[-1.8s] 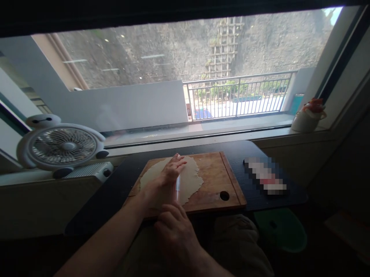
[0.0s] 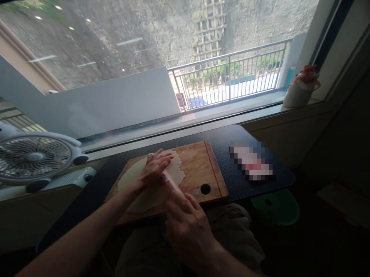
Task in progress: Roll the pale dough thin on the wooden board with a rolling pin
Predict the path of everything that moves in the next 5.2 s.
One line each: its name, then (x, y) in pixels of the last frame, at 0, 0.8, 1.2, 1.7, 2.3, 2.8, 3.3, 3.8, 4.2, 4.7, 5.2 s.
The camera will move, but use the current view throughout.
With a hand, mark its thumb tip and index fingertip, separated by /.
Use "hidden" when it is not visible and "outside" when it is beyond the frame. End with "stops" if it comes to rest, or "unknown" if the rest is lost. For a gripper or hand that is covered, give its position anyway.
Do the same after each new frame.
wooden rolling pin with red and white label: (168, 180) (165, 182) (176, 174) (182, 167) (179, 160) (181, 158) (181, 159) (178, 164) (180, 157) (180, 154) (178, 154)
left hand: (167, 161)/(174, 158) (166, 164)/(169, 157) (180, 153)/(182, 149) (192, 142)/(191, 140) (187, 142)/(185, 139) (189, 139)/(187, 136) (187, 143)/(186, 140) (182, 150)/(182, 146) (184, 139)/(185, 138) (176, 138)/(176, 137) (175, 139)/(176, 138)
right hand: (170, 217)/(165, 214) (172, 210)/(165, 201) (182, 199)/(171, 189) (194, 186)/(187, 172) (197, 176)/(186, 170) (199, 167)/(192, 158) (198, 168)/(191, 158) (198, 174)/(187, 164) (199, 165)/(189, 156) (200, 157)/(192, 149) (199, 157)/(194, 150)

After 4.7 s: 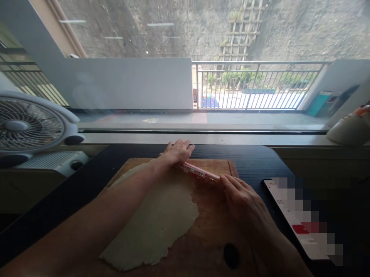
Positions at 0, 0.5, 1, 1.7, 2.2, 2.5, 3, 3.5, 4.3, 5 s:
wooden rolling pin with red and white label: (197, 172) (194, 171) (189, 176) (182, 170) (168, 174) (158, 170) (147, 173) (147, 177) (146, 176) (151, 174)
left hand: (194, 147)/(192, 143) (193, 148)/(192, 145) (185, 158)/(186, 154) (172, 162)/(169, 153) (151, 188)/(154, 171) (144, 182)/(150, 169) (129, 192)/(133, 176) (136, 201)/(136, 182) (138, 204)/(144, 185) (131, 204)/(139, 187)
right hand: (229, 191)/(218, 174) (227, 190)/(219, 175) (229, 204)/(218, 185) (193, 160)/(196, 167) (179, 170)/(182, 161) (161, 151)/(164, 149) (140, 148)/(145, 141) (132, 154)/(137, 146) (134, 151)/(136, 142) (150, 151)/(152, 138)

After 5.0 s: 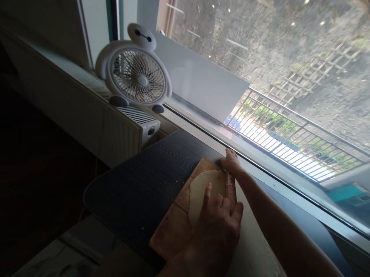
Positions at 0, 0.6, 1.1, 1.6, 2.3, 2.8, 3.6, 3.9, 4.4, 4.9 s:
wooden rolling pin with red and white label: (231, 188) (234, 188) (216, 178) (223, 181) (215, 181) (213, 182) (198, 176) (199, 207) (206, 238) (225, 253)
left hand: (238, 218)/(242, 203) (235, 158)/(229, 160) (215, 163)/(213, 159) (223, 168)/(219, 166) (208, 169)/(207, 162) (207, 173)/(207, 164) (193, 177)/(194, 165) (182, 214)/(187, 195) (181, 253)/(190, 223) outside/(204, 261)
right hand: (221, 159)/(224, 148) (246, 210)/(239, 199) (219, 227)/(213, 202) (232, 221)/(229, 193) (223, 227)/(215, 202) (221, 213)/(220, 188) (214, 172)/(209, 177) (226, 215)/(216, 205) (229, 237)/(222, 208) (245, 253)/(233, 220)

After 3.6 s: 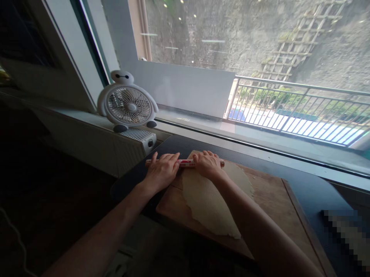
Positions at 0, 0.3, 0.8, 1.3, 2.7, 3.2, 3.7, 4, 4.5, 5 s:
wooden rolling pin with red and white label: (185, 163) (184, 181) (190, 199) (206, 206) (227, 222) (232, 227) (239, 222) (246, 233) (249, 233) (267, 225)
left hand: (178, 163)/(181, 156) (171, 187)/(175, 176) (173, 208)/(178, 192) (180, 233)/(192, 213) (235, 194)/(238, 183) (244, 198)/(242, 189) (275, 210)/(270, 195) (252, 201)/(250, 189) (249, 201)/(247, 187) (273, 190)/(266, 177)
right hand: (195, 157)/(197, 162) (201, 180)/(200, 178) (206, 195)/(203, 179) (219, 201)/(211, 185) outside outside unknown

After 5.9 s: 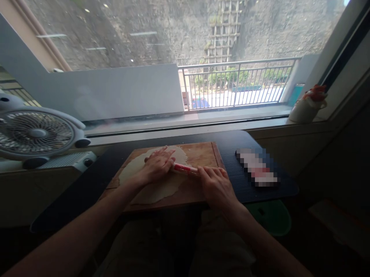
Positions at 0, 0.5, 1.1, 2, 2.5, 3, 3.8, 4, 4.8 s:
wooden rolling pin with red and white label: (182, 168) (183, 166) (185, 164) (185, 150) (183, 150) (182, 149) (181, 149) (181, 153) (181, 148)
left hand: (175, 158)/(176, 150) (174, 162)/(176, 155) (176, 163)/(178, 154) (179, 144)/(179, 142) (178, 142)/(178, 140) (175, 140)/(177, 138) (171, 137)/(171, 138) (171, 142)/(171, 139) (170, 134)/(169, 135)
right hand: (204, 178)/(198, 166) (200, 177)/(199, 163) (196, 170)/(200, 155) (191, 143)/(196, 145) (191, 142)/(194, 142) (190, 140)/(192, 143) (191, 138)/(193, 141) (189, 143)/(192, 146) (191, 135)/(193, 137)

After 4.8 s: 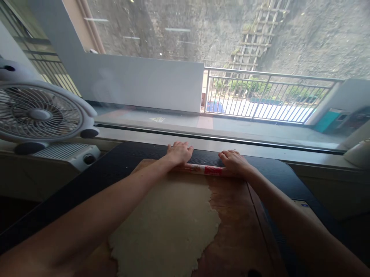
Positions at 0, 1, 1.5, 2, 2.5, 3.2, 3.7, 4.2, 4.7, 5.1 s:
wooden rolling pin with red and white label: (203, 169) (203, 170) (203, 168) (183, 186) (159, 171) (157, 176) (159, 174) (159, 171) (159, 170) (144, 177)
left hand: (194, 148)/(190, 147) (194, 150)/(191, 147) (191, 146)/(189, 149) (155, 196)/(159, 185) (144, 171)/(144, 162) (145, 169)/(145, 164) (146, 165)/(146, 168) (150, 164)/(149, 156) (148, 165)/(149, 162) (126, 187)/(129, 176)
right hand: (220, 156)/(219, 157) (220, 157)/(221, 153) (222, 154)/(222, 154) (212, 171)/(213, 174) (171, 154)/(177, 151) (170, 161)/(174, 162) (173, 165)/(175, 164) (171, 160)/(174, 161) (173, 160)/(176, 161) (153, 148)/(157, 145)

